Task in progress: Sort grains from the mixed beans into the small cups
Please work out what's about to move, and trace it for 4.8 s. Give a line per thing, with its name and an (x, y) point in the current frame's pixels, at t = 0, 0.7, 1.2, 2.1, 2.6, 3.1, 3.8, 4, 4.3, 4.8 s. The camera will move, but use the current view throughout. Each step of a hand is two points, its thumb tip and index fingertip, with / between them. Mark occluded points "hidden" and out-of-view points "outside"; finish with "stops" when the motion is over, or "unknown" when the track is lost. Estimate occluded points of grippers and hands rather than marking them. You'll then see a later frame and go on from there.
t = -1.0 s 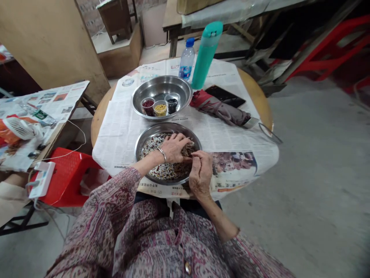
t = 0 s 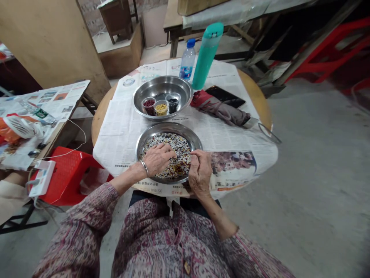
left hand: (170, 162)/(174, 158) (165, 175)/(167, 178) (176, 163)/(182, 156) (175, 171)/(182, 170) (164, 152)/(162, 141) (160, 151)/(170, 150) (150, 156)/(148, 162) (149, 157)/(149, 159) (146, 155)/(147, 157) (146, 154)/(148, 156)
right hand: (195, 157)/(190, 155) (193, 157)/(189, 155) (192, 156)/(189, 155) (191, 157)/(188, 155) (191, 157)/(188, 155) (190, 157)/(187, 155) (165, 176)/(160, 182) (160, 164)/(154, 164) (154, 163)/(150, 158) (169, 150)/(167, 148)

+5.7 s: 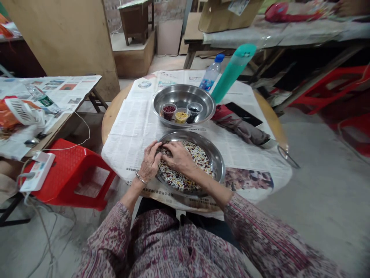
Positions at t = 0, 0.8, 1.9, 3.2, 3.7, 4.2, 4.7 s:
right hand: (163, 154)/(162, 148) (178, 164)/(177, 161) (169, 164)/(165, 159) (171, 155)/(169, 155) (182, 178)/(178, 173) (164, 158)/(161, 154) (195, 160)/(190, 159)

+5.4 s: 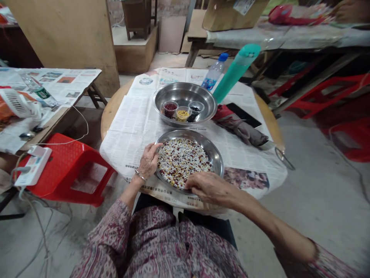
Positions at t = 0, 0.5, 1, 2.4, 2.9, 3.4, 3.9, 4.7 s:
right hand: (192, 186)/(185, 189) (175, 179)/(166, 181) (196, 154)/(189, 145) (168, 166)/(159, 165) (185, 160)/(179, 160) (197, 158)/(189, 156) (173, 176)/(168, 175) (180, 149)/(185, 157)

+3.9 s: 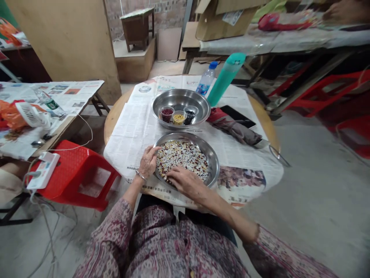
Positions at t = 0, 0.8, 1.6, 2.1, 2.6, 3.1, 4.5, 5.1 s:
left hand: (155, 154)/(162, 149) (154, 156)/(159, 148) (158, 144)/(159, 143) stops
right hand: (172, 176)/(167, 175) (176, 151)/(182, 158) (182, 113)/(178, 115) (177, 118)/(174, 121) (172, 152)/(171, 154) (181, 148)/(176, 147) (187, 160)/(185, 155) (179, 156)/(176, 156)

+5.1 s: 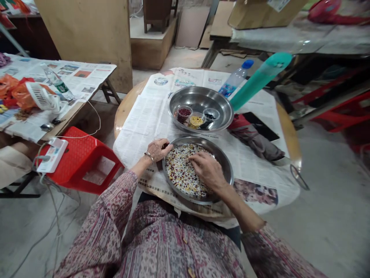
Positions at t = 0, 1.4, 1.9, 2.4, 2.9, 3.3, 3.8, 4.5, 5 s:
mixed beans and grains: (188, 170) (196, 165) (190, 169) stops
right hand: (191, 160)/(186, 160) (172, 172)/(169, 169) (201, 174)/(199, 177) (193, 172)/(188, 171) (184, 171)/(179, 170) (195, 170)/(189, 169) (191, 168)/(185, 165) (202, 166)/(198, 164) (199, 166)/(187, 163)

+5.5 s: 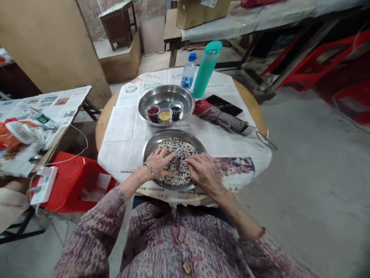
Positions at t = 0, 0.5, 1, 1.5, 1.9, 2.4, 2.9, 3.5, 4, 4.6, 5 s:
left hand: (171, 174)/(175, 156) (186, 170)/(189, 171) (183, 152)/(182, 152) (177, 171)/(173, 172) (184, 177)/(185, 175) (167, 153)/(170, 154) (174, 160)/(178, 160) (189, 154)/(190, 150) (170, 179)/(165, 159) (166, 171)/(169, 163) (188, 175)/(195, 165)
right hand: (189, 164)/(183, 163) (196, 163)/(191, 164) (197, 163)/(194, 166) (194, 163)/(190, 162) (196, 162)/(192, 163) (196, 163)/(191, 164) (196, 163)/(190, 164) (200, 163)/(195, 162) stops

